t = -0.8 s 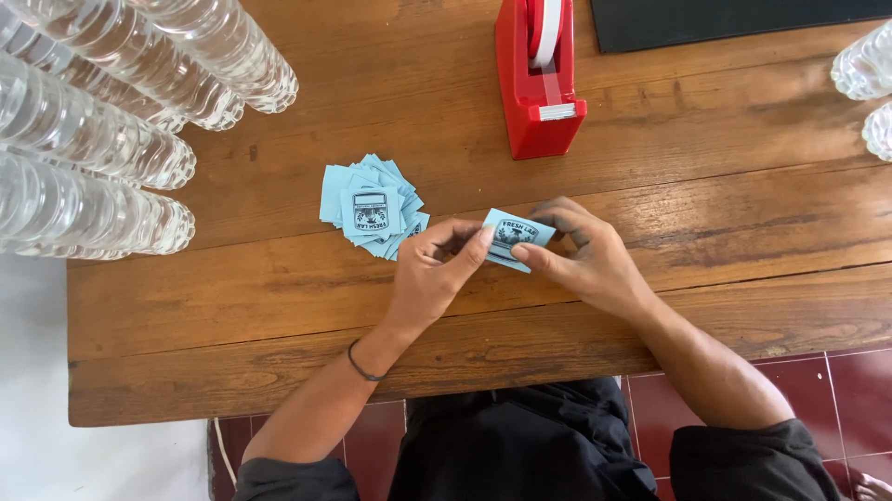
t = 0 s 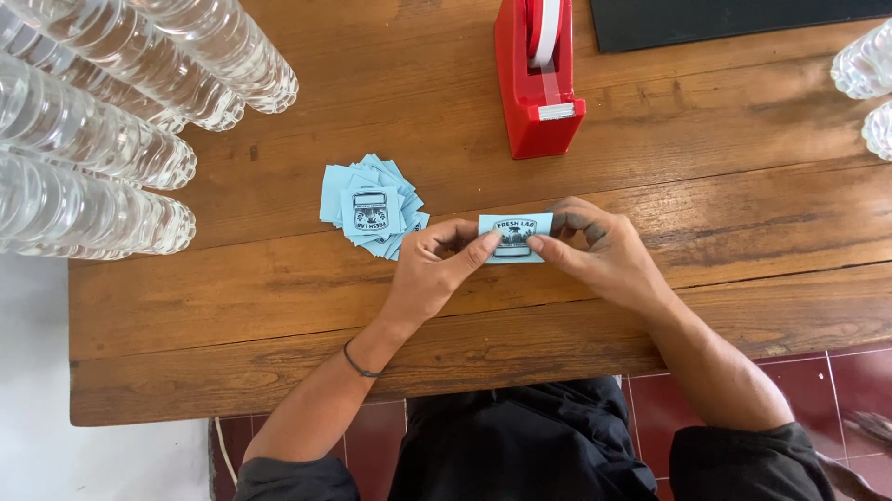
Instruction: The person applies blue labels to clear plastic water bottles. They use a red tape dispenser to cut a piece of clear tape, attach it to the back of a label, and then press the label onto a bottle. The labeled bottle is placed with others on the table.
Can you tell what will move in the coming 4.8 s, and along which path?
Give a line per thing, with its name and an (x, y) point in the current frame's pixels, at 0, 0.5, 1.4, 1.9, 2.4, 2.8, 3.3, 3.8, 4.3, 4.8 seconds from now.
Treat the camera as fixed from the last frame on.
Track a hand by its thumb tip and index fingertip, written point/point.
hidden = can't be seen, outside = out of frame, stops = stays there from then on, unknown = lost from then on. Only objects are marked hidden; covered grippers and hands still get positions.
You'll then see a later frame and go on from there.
blue printed label: (514, 238) (519, 228) (539, 217) (549, 203) (561, 199) (568, 190) (576, 190) (580, 189) (583, 190) (585, 185)
left hand: (500, 239)/(501, 245) (510, 238)/(505, 238) (435, 198)/(453, 193) (390, 188)/(416, 182) (249, 179)/(272, 157) (112, 198)/(55, 197) (111, 180)/outside (124, 182)/(11, 234) (129, 183)/(21, 232) (124, 182)/(24, 227)
right hand: (531, 243)/(534, 240) (513, 234)/(516, 235) (535, 215)/(535, 206) (555, 207)/(553, 195) (565, 204)/(567, 190) (571, 193)/(573, 185) (580, 193)/(583, 188) (583, 191)/(586, 186) (585, 191)/(591, 187) (587, 182)/(591, 185)

